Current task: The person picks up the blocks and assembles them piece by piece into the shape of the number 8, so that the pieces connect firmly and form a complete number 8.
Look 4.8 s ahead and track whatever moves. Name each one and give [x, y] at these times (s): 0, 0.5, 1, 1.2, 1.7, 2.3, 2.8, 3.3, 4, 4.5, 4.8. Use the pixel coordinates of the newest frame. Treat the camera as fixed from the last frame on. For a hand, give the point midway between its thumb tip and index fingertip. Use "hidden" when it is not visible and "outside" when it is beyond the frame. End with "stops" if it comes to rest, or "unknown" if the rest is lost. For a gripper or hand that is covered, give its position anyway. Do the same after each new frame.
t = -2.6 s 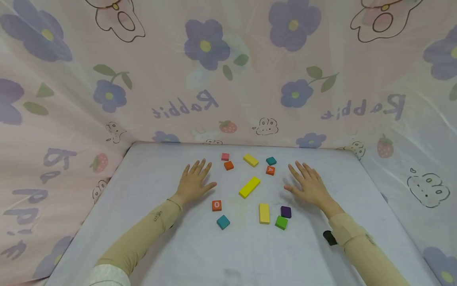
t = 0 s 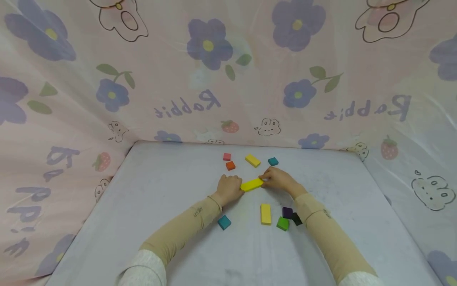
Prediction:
orange block with letter A: [272, 169] [272, 169] [272, 169] [272, 169] [272, 170] [272, 171] [270, 173] [267, 176] stops
right hand: [263, 183] [265, 185] [265, 185] [265, 186] [273, 174] [277, 171] [276, 173] [273, 176] stops

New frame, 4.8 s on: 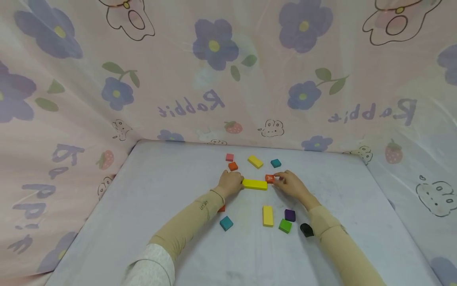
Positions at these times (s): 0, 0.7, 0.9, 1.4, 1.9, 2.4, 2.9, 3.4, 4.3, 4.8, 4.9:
purple block: [290, 215] [290, 215] [290, 215] [289, 215] [286, 209] [278, 199] [272, 195] stops
left hand: [245, 186] [245, 186] [245, 187] [245, 186] [245, 186] [245, 186] [245, 186] [245, 186] [238, 189] [227, 201] [225, 204]
right hand: [277, 181] [292, 208] [296, 213] [296, 218] [294, 211] [284, 201] [278, 197] stops

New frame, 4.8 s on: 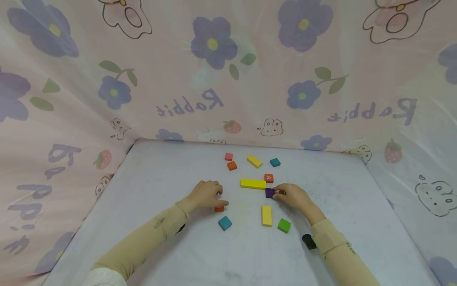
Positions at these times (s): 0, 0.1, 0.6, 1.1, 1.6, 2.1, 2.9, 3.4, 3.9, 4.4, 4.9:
orange block with letter O: [219, 207] [219, 207] [219, 206] [219, 204] [225, 195] [231, 188] [237, 189] stops
left hand: [225, 201] [223, 204] [217, 208] [218, 207] [223, 198] [229, 190] [236, 190] [235, 189] [232, 178] [231, 168] [232, 168]

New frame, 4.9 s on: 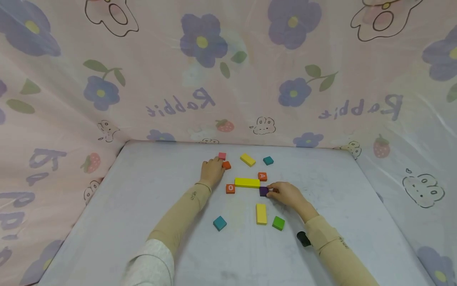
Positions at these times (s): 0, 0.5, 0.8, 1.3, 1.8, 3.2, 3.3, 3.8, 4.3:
plain orange block: [226, 165] [231, 171] stops
green block: [278, 222] [278, 222] [278, 222] [278, 222] [278, 222] [278, 222] [278, 222] [277, 218] [274, 209]
left hand: [225, 167] [230, 173] stops
right hand: [270, 193] [270, 193] [270, 193] [270, 193] [269, 193] [284, 226] [284, 227] [283, 222] [280, 213]

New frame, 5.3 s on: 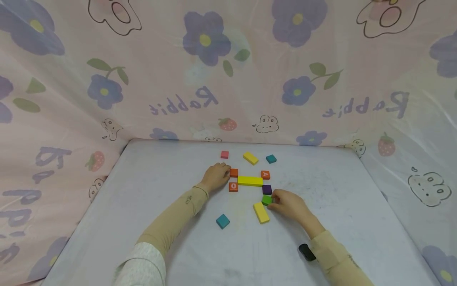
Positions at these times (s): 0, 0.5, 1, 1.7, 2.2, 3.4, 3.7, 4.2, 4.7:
teal block: [223, 221] [223, 221] [223, 221] [223, 221] [223, 220] [234, 207] [238, 201] [238, 195] [239, 195]
left hand: [232, 173] [232, 174] [231, 172] [232, 205] [226, 222] [233, 213] [237, 207] [239, 201] [239, 201]

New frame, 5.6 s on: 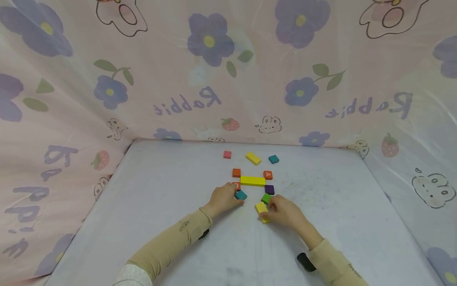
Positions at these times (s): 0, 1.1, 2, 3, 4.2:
short yellow block: [263, 212] [255, 205] stops
right hand: [267, 214] [258, 208] [256, 207] [269, 175] [279, 163]

